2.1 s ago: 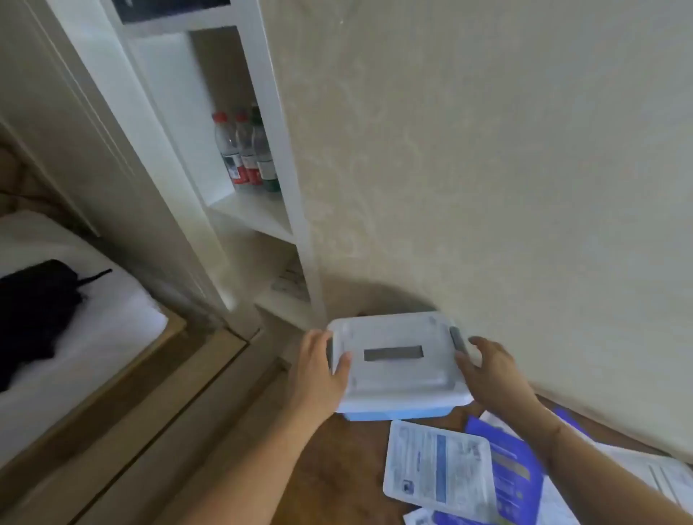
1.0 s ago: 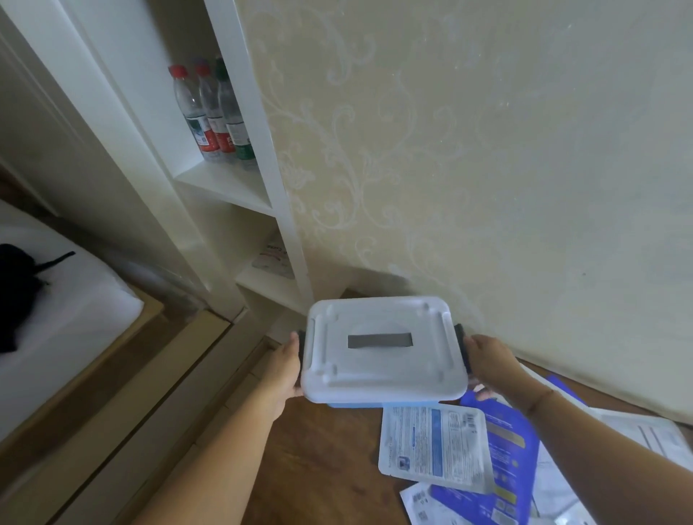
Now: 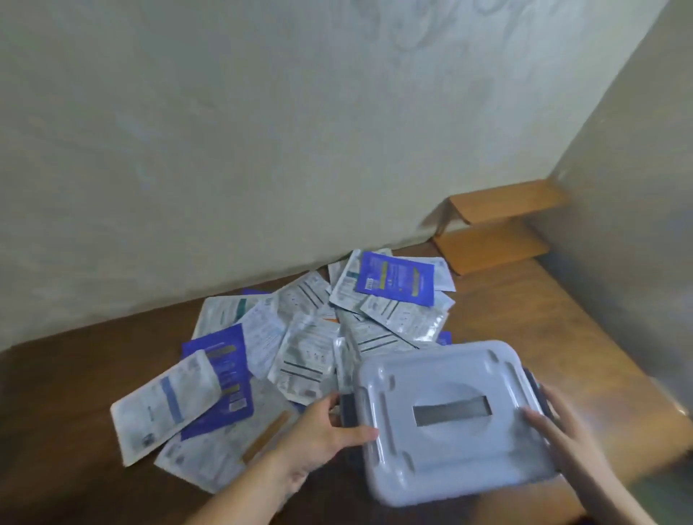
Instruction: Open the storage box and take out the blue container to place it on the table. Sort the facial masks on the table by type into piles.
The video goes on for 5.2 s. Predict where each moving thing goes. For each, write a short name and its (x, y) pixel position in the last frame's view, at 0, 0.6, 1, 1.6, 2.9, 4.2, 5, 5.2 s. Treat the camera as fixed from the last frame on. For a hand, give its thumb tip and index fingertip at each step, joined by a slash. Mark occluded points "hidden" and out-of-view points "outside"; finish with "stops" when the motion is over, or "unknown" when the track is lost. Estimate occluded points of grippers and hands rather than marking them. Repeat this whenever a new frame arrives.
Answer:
white storage box lid: (453, 420) (524, 443) (578, 391) (569, 296) (586, 302) (579, 292) (558, 296) (556, 295)
blue plastic storage box: (444, 455) (493, 479) (496, 439) (501, 386) (488, 440) (598, 408) stops
left hand: (380, 444)/(366, 406) (437, 414)/(428, 380) (453, 369)/(459, 336) (500, 296)/(492, 281) (446, 424)/(438, 403) (525, 381)/(511, 365) (491, 352)/(489, 337) (456, 342)/(458, 328)
right hand: (511, 401)/(519, 377) (579, 434)/(584, 427) (627, 404)/(637, 384) (616, 331)/(631, 315) (602, 420)/(596, 398) (564, 305)/(563, 281) (524, 318)/(542, 282) (526, 312)/(539, 286)

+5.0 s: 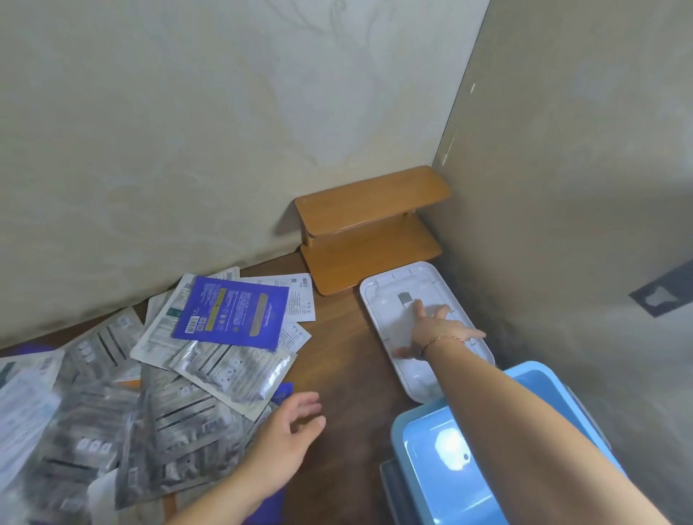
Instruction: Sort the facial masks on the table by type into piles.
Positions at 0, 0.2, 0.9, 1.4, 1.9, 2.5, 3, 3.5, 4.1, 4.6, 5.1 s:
white storage box lid: (422, 328) (412, 330) (283, 398) (83, 502) stops
silver foil mask packet: (76, 444) (76, 444) (47, 447) (57, 403) stops
left hand: (322, 420)/(323, 399) (269, 415)/(273, 396) outside outside outside outside outside outside outside outside outside
right hand: (393, 350)/(422, 298) (392, 346)/(417, 305) outside/(68, 499) outside/(107, 475) outside outside outside outside outside outside outside

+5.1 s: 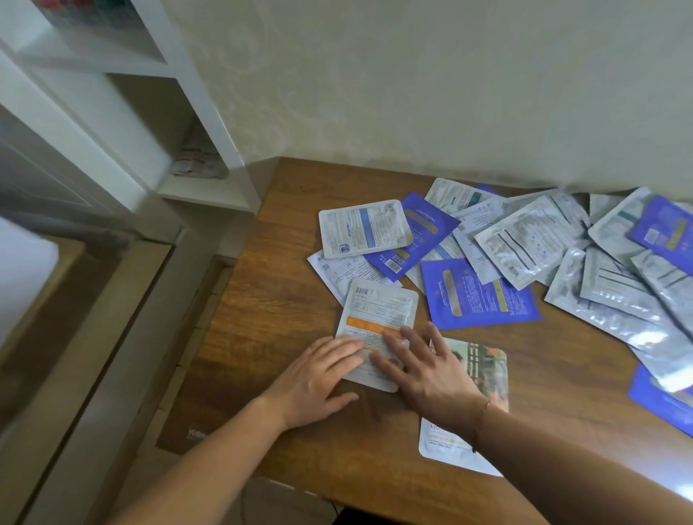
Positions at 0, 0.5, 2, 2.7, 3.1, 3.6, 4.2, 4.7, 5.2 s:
orange illustrated mask packet: (375, 333) (410, 336) (428, 407) (428, 407) (428, 407) (428, 407) (428, 407) (428, 407) hidden
orange illustrated mask packet: hidden hidden hidden (663, 170) (663, 170) (610, 223) (608, 274) (689, 337) (587, 437)
purple mask packet: (479, 292) (479, 292) (490, 288) (409, 294) (372, 281) stops
purple mask packet: (414, 235) (414, 235) (414, 235) (382, 232) (337, 230) (328, 231) stops
white mask packet with blue stripe: (365, 227) (365, 227) (365, 227) (343, 223) (299, 213) (292, 214) stops
silver foil mask packet: (526, 240) (526, 240) (526, 240) (425, 238) (378, 228) (369, 236) stops
left hand: (357, 392)/(364, 351) (387, 301)/(387, 299) (522, 337)/(533, 283) (447, 288)/(431, 245) (433, 262)/(408, 227) (484, 281)/(481, 232) (476, 321)/(476, 282) (531, 323)/(524, 314) (481, 430)/(444, 384)
right hand: (399, 386)/(379, 349) (437, 351)/(439, 353) (548, 425)/(552, 387) (565, 256)/(567, 236) (474, 267)/(476, 233) (517, 337)/(519, 304) (573, 327)/(564, 344) (622, 353)/(618, 357) (542, 394)/(537, 378)

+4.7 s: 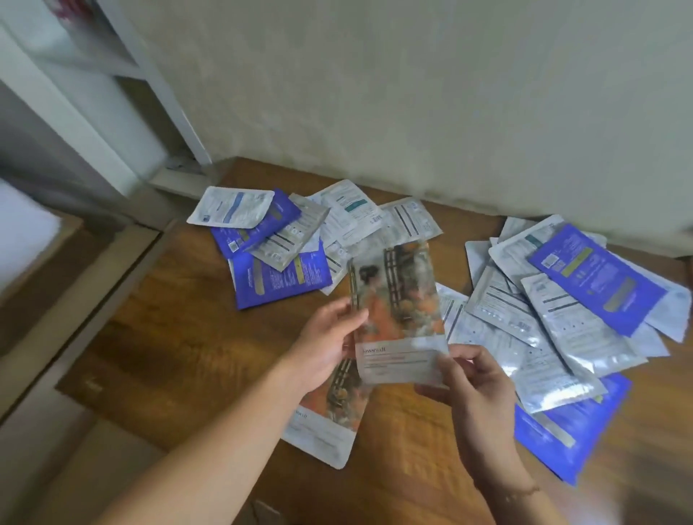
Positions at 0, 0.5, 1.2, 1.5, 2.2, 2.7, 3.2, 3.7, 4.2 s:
orange illustrated mask packet: (397, 314) (341, 407) (314, 399) (318, 398) (325, 368) (320, 363) stops
purple mask packet: (568, 428) (568, 428) (568, 428) (568, 428) (568, 428) (558, 408) (555, 412) (554, 439) outside
left hand: (371, 315)/(377, 310) (313, 411)/(293, 365) (310, 466)/(291, 389) (313, 452)/(298, 385) (302, 417)/(286, 371) (406, 430)/(410, 393) (525, 432)/(541, 387) outside/(525, 470) outside
right hand: (443, 353)/(440, 357) (381, 387)/(384, 374) (354, 367)/(365, 345) (353, 361)/(357, 342) (357, 383)/(359, 372) (531, 415)/(528, 406) (552, 412)/(578, 383) (544, 482)/(564, 454) outside

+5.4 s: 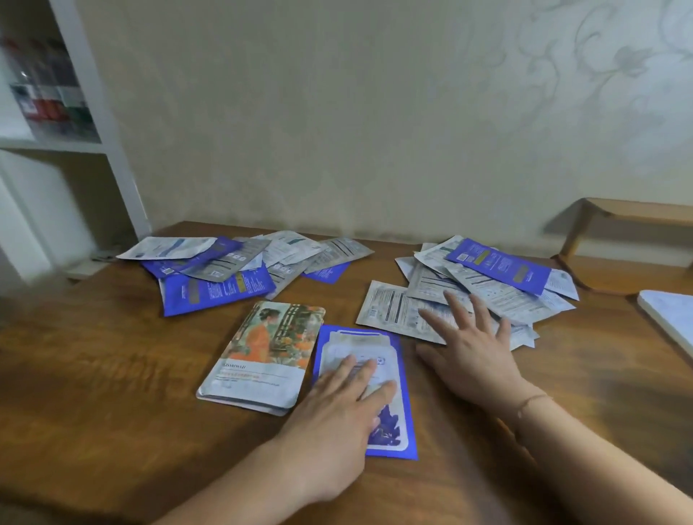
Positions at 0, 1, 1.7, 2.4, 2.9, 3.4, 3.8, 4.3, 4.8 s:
purple mask packet: (498, 265) (498, 265) (498, 265) (494, 262) (488, 306) (385, 344) (367, 367) (365, 369) (348, 380)
left hand: (368, 408)/(399, 367) (239, 405)/(215, 319) (244, 405)/(226, 336) (392, 308)/(388, 279) (483, 305)/(496, 298) (380, 324)/(340, 265) (365, 420)/(350, 392) (364, 432)/(347, 402) (207, 327)/(198, 295)
right hand: (416, 341)/(420, 309) (292, 398)/(269, 317) (279, 314)/(303, 319) (489, 286)/(507, 290) (510, 311)/(510, 322) (408, 341)/(422, 295) (400, 336)/(409, 316) (374, 365)/(375, 329) (378, 339)/(374, 300)

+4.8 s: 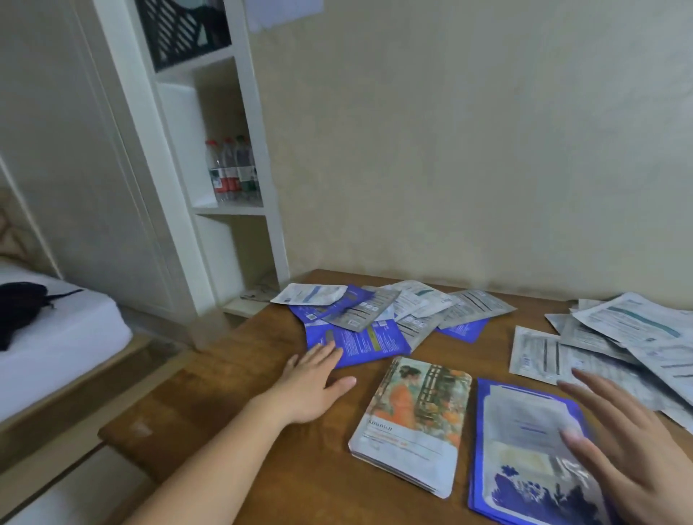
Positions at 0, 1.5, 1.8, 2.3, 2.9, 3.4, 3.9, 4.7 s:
purple mask packet: (357, 341) (303, 381) (469, 413) (576, 485) (580, 494) (493, 414) stops
purple mask packet: (334, 304) (334, 304) (334, 304) (334, 304) (334, 304) (333, 304) (341, 325) (408, 328)
left hand: (352, 378)/(341, 344) (289, 434)/(294, 426) (437, 465)/(422, 408) outside/(501, 492) outside/(488, 501) (326, 334)/(317, 323) (332, 369)/(348, 350) (377, 369)/(379, 353)
right hand: (572, 431)/(553, 377) (355, 309)/(345, 314) (501, 339)/(493, 322) (549, 406)/(550, 379) (539, 415)/(538, 387) (553, 379)/(541, 368) (471, 378)/(480, 358) (428, 310)/(419, 315)

